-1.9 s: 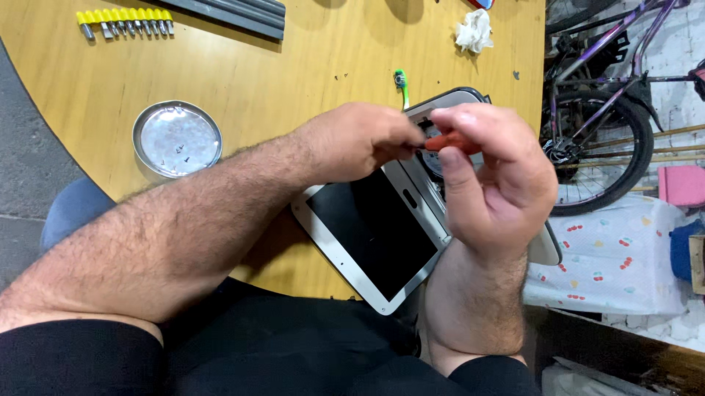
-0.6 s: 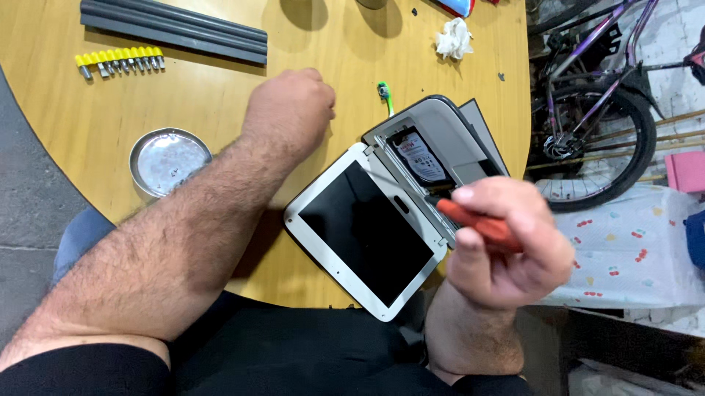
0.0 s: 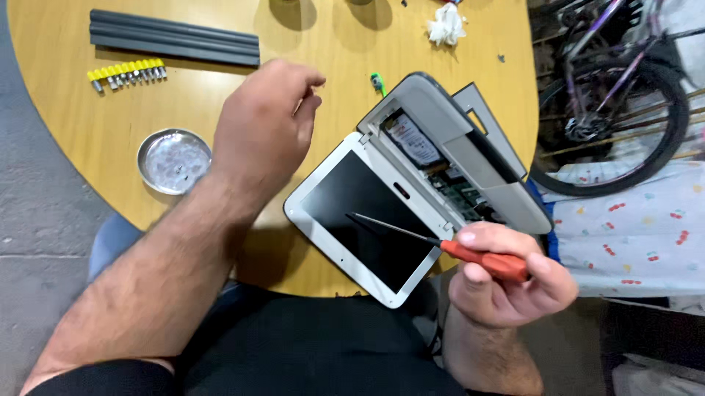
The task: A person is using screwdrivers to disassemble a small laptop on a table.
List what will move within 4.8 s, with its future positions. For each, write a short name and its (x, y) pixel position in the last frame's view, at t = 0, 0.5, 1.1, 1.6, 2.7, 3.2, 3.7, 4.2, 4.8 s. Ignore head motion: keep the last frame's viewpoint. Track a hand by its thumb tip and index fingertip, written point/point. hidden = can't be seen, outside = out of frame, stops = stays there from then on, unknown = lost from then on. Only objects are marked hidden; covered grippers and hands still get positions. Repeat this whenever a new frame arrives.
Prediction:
small gray laptop: (410, 187) (403, 186) (406, 179) (424, 178) (418, 196) stops
red-handled screwdriver: (454, 249) (363, 243) (334, 229) (289, 232) hidden (291, 212) (306, 207) (309, 206) (320, 202)
left hand: (309, 98)/(317, 85) (287, 226)/(290, 203) (293, 222)/(287, 204) (295, 220)/(287, 208) (304, 209)/(297, 198) (313, 215)/(302, 208) (302, 214)/(299, 209) (288, 212)/(288, 217) (290, 238)/(275, 216)
right hand: (477, 267)/(536, 263) (376, 263)/(412, 243) (345, 242)/(363, 218) (307, 247)/(298, 206) (291, 225)/(261, 196) (277, 234)/(265, 183) (278, 217)/(265, 171) (277, 221)/(267, 180) (297, 217)/(294, 202)

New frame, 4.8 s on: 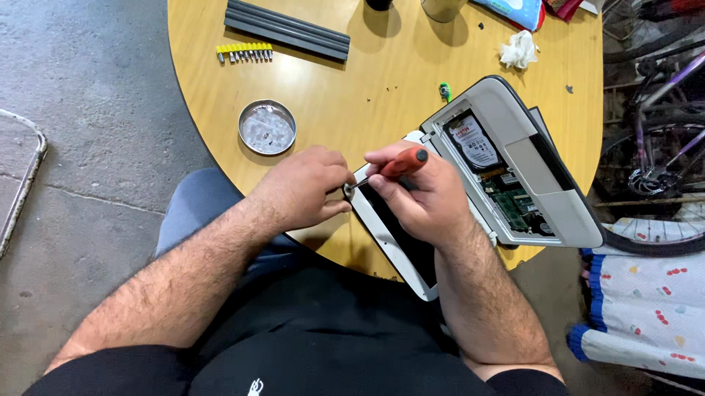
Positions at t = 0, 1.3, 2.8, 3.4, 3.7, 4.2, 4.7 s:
small gray laptop: (476, 181) (493, 186) (472, 191) (465, 195) (415, 191) (361, 188) (394, 180)
red-handled screwdriver: (392, 168) (528, 300) (601, 249) (589, 265) (523, 302) (555, 304) (548, 266)
left hand: (347, 209)/(340, 187) (359, 95)/(353, 90) (375, 269)/(354, 267) (383, 275)/(385, 236) (309, 213)/(307, 197) (290, 137)/(305, 103) (381, 102)/(398, 79)
right hand: (370, 178)/(370, 165) (514, 298)/(510, 288) (578, 227)/(591, 229) (565, 253)/(580, 249) (488, 295)/(521, 287) (511, 326)/(542, 296) (533, 273)/(531, 261)

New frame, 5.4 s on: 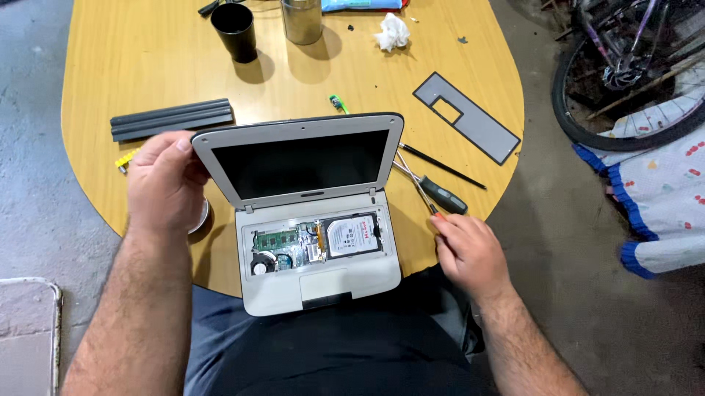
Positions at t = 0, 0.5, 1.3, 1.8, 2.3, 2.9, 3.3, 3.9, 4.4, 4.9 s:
small gray laptop: (313, 204) (311, 215) (301, 222) (295, 223) (300, 231) (299, 225) (305, 224) (317, 221) (327, 223) (313, 215)
left hand: (187, 144)/(198, 143) (204, 153)/(225, 142) (211, 166)/(244, 157) (241, 172)/(252, 167) (245, 189)/(255, 172) (208, 182)/(233, 172) (205, 200)/(232, 176) (202, 190)/(211, 179) (219, 207)/(228, 185) (191, 207)/(195, 192)
right hand: (437, 238)/(432, 220) (426, 199)/(431, 171) (399, 125)/(384, 139) (345, 159)/(343, 171) (345, 172)/(358, 180) (419, 158)/(404, 159) (420, 159)/(400, 159) (418, 155)/(395, 157) (442, 213)/(443, 196) (436, 207)/(435, 190)

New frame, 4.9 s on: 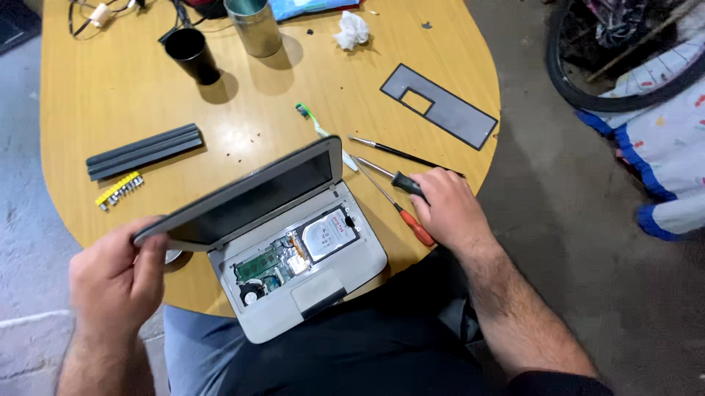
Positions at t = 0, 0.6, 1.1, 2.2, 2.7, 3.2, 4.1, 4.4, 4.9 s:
small gray laptop: (281, 229) (270, 233) (232, 264) (172, 283) (197, 268) (193, 272) (208, 261) (205, 261) (203, 257)
dark green and gray bit screwdriver: (403, 181) (422, 211) (316, 313) outside (290, 343) (281, 362) (289, 344) (286, 345) (259, 352)
left hand: (155, 238)/(160, 222) (184, 274)/(176, 264) (208, 326)/(197, 289) outside/(191, 374) (203, 319)/(198, 292) (201, 331)/(195, 288) (219, 317)/(209, 282) stops
right hand: (412, 201)/(409, 184) (437, 232)/(434, 201) (336, 328)/(310, 309) outside (253, 351)/(241, 328) (242, 358)/(242, 345) (240, 338)/(239, 328) (236, 344)/(236, 335) (192, 356)/(206, 343)

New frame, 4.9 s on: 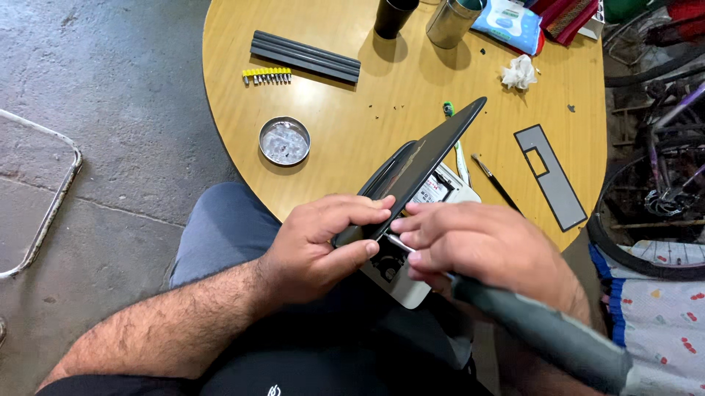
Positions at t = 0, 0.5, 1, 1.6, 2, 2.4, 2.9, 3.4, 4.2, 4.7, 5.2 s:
small gray laptop: (414, 192) (412, 191) (414, 190) (418, 191) (421, 195) (424, 195) (423, 198) (424, 195) (445, 203) (451, 200) (448, 190)
dark green and gray bit screwdriver: (490, 301) (454, 312) (486, 310) (521, 269) (504, 307) (501, 313) (479, 323) (528, 275) (513, 315) (514, 314) (512, 308)
left hand: (377, 247)/(388, 215) (370, 235)/(382, 211) (371, 239)/(384, 219) (391, 258)/(406, 231) (386, 247)/(403, 226) (388, 249)/(406, 223) (387, 248)/(406, 225) (393, 260)/(410, 235) (391, 253)/(387, 238) (390, 252)/(384, 238) (392, 261)/(402, 223)
right hand: (415, 271)/(421, 266) (397, 268)/(401, 259) (409, 273)/(416, 273) (437, 276)/(442, 267) (424, 282)/(436, 277) (430, 291)/(436, 280) (412, 289)/(418, 280) (434, 278)/(442, 268) (452, 289)/(460, 278) (444, 281)/(453, 273) (448, 292)/(451, 274)

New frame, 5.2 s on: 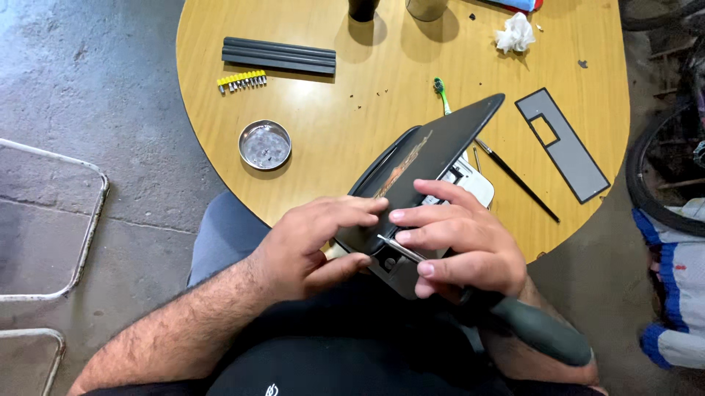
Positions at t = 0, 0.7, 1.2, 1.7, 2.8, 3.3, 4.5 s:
small gray laptop: (413, 181) (424, 180) (397, 178) (378, 176) (381, 173) (356, 174) (304, 157)
dark green and gray bit screwdriver: (487, 304) (464, 297) (436, 266) (426, 262) (430, 264) (396, 279) (323, 259)
left hand: (366, 260)/(374, 220) (339, 221)/(360, 202) (277, 181)/(306, 159) (268, 170)/(283, 133) (266, 173)/(284, 128) (293, 181)/(297, 148) (295, 181)/(288, 149)
right hand: (420, 291)/(420, 271) (419, 276)/(411, 252) (398, 245)/(391, 231) (384, 246)/(382, 230) (389, 250)/(383, 234) (354, 246)/(345, 231) (307, 228)/(297, 223)

